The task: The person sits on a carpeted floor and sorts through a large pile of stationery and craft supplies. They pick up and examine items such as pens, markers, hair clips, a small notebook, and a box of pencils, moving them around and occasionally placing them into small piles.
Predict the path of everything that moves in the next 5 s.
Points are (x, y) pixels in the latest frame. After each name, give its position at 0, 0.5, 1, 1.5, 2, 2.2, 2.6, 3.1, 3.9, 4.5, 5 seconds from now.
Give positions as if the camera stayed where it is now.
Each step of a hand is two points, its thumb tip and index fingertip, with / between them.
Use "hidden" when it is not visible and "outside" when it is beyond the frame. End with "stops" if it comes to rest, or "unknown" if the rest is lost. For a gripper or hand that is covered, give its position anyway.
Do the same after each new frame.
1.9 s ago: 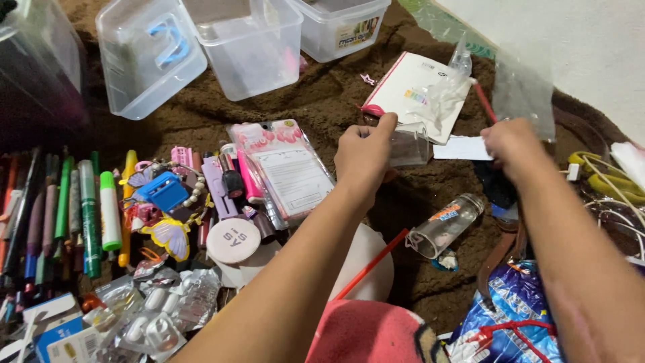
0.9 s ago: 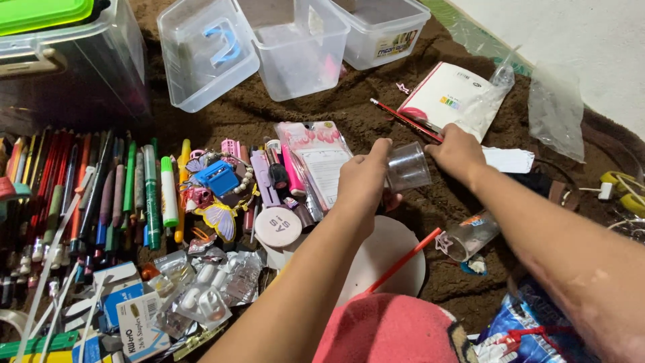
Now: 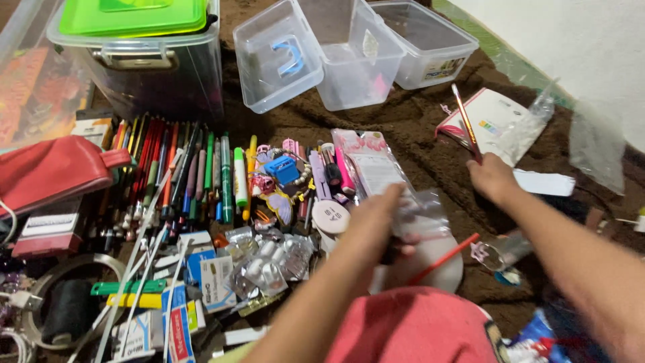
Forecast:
small clear plastic cup: (421, 217) (242, 292) outside outside (135, 335) (136, 258) (151, 200) (211, 173) (439, 168) (445, 159) (406, 177)
small black object: (388, 252) (192, 335) outside outside outside (100, 303) (130, 244) (194, 217) (412, 196) (420, 191) (380, 215)
red pencil with eraser tip: (467, 123) (269, 283) outside outside outside (191, 236) (165, 144) hidden hidden hidden hidden
left hand: (397, 186)/(408, 201) (227, 259)/(248, 289) (180, 343)/outside outside (123, 295)/(160, 311) (109, 237)/(157, 242) (115, 184)/(162, 185) (184, 161)/(218, 171) (422, 153)/(436, 165) (426, 144)/(447, 155) (384, 159)/(407, 172)
right hand: (467, 164)/(478, 166) (278, 354)/outside outside outside outside (241, 275)/(237, 306) (179, 159)/(175, 175) (277, 143)/(280, 152) (471, 171)/(471, 175) (463, 148)/(472, 151) (475, 154)/(484, 162)

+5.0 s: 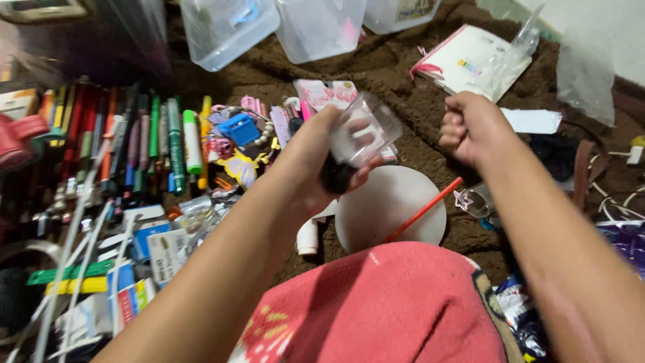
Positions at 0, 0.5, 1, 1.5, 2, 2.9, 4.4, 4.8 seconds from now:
small clear plastic cup: (364, 129) outside outside outside outside outside stops
small black object: (337, 175) outside outside outside outside outside stops
cardboard pencil box: (18, 104) hidden hidden hidden hidden hidden (35, 244) outside
left hand: (336, 109)/(365, 123) (127, 283)/(180, 290) outside outside outside outside outside unknown
right hand: (447, 100)/(456, 107) (221, 317)/(236, 339) outside outside outside (39, 361)/(65, 357) outside outside

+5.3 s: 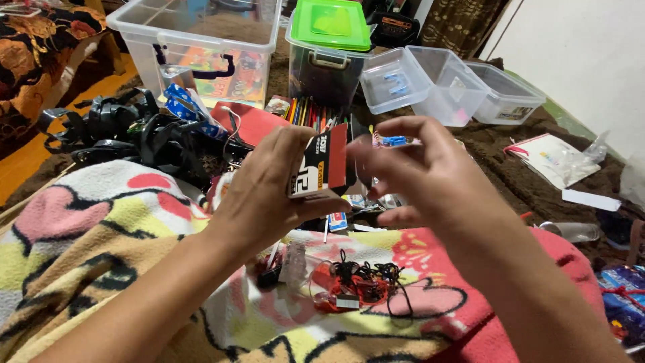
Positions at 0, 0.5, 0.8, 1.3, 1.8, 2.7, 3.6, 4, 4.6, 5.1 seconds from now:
cardboard pencil box: (321, 163) (293, 174) (287, 187) (271, 168) (286, 137) (297, 137) (301, 138) (301, 138) (304, 146) (329, 169)
bunch of red pencils: hidden hidden hidden hidden (304, 104) (310, 114) (292, 102) (295, 103) (351, 85) (477, 104)
left hand: (344, 208)/(312, 138) (323, 217)/(299, 139) (281, 174)/(297, 154) (235, 144)/(283, 154) (263, 107)/(285, 144) (273, 113)/(302, 144) (274, 115)/(299, 148) (274, 115)/(302, 146) (280, 121)/(308, 149) (310, 141)/(319, 183)
right hand: (372, 146)/(373, 136) (347, 163)/(328, 142) (336, 198)/(322, 160) (335, 187)/(320, 160) (339, 136)/(337, 138) (332, 135)/(334, 138) (300, 151)/(306, 157) (300, 153)/(307, 160) (414, 137)/(417, 155) (548, 132)/(539, 140)

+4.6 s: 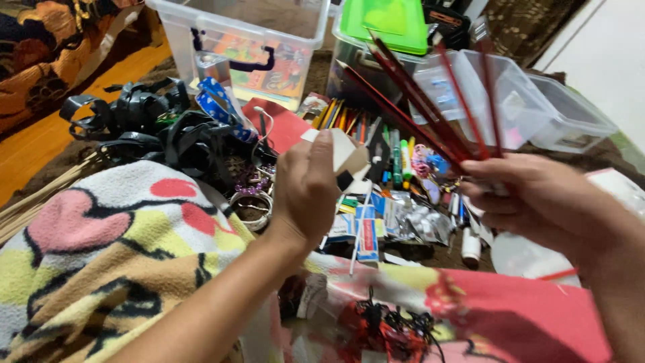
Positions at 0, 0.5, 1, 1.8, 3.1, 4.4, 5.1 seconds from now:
cardboard pencil box: (345, 161) (370, 192) (375, 207) (390, 194) (386, 125) (328, 134) (342, 143)
bunch of red pencils: (438, 116) (581, 147) (612, 226) outside outside hidden (605, 253)
left hand: (322, 130)/(347, 162) (354, 159)/(354, 203) (381, 183)/(359, 224) (392, 170)/(370, 209) (437, 133)/(401, 85) (339, 124)/(318, 120) (354, 139)/(334, 122)
right hand: (471, 162)/(471, 184) outside/(627, 187) (624, 226)/(619, 226) outside outside (545, 147)/(521, 151) outside/(615, 151)

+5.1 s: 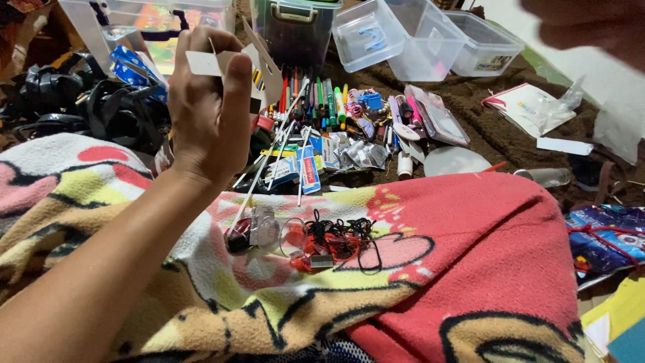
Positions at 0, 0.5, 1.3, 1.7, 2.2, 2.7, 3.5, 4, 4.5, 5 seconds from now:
cardboard pencil box: (237, 76) (255, 89) (254, 85) (248, 76) (255, 81) (261, 87) (319, 91) (215, 71) (166, 22) (173, 35)
bunch of red pencils: (318, 44) (323, 59) (332, 78) outside (295, 57) hidden hidden hidden hidden hidden
left hand: (237, 63)/(231, 62) (275, 80)/(254, 75) (264, 79)/(251, 68) (262, 63)/(251, 66) (276, 64)/(266, 72) (297, 77)/(280, 76) (281, 75)/(243, 40) (159, 29)/(220, 53) outside (101, 19)/(168, 14)
right hand: (473, 37)/(458, 46) (453, 30)/(436, 35) (401, 73)/(407, 69) outside (279, 7)/(288, 25) (278, 59)/(300, 61) (376, 93)/(365, 92) (329, 88)/(319, 98) (202, 18)/(226, 28) (282, 120)/(276, 116)

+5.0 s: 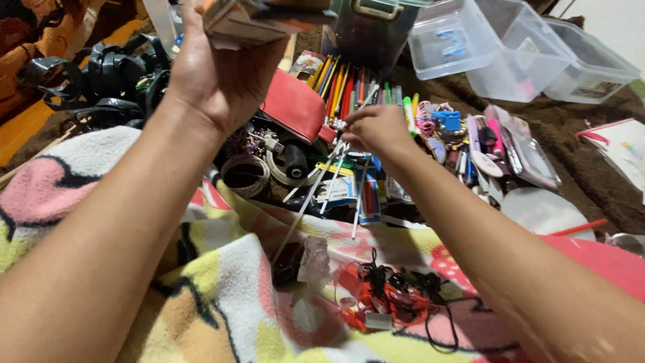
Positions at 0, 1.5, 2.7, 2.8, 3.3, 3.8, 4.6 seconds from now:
cardboard pencil box: (257, 18) (279, 45) (315, 55) (313, 54) (319, 82) (305, 59) (296, 80)
bunch of red and black pencils: (353, 93) (354, 85) outside outside (640, 50) outside (566, 87)
left hand: outside (207, 19)/(279, 31) (239, 6)/(336, 25) (242, 6)/(343, 31) (239, 63)/(329, 75) (230, 55)/(307, 61) (228, 54)/(303, 66)
right hand: (352, 127)/(345, 121) (348, 114)/(345, 114) outside outside/(644, 155) outside outside outside/(640, 113)

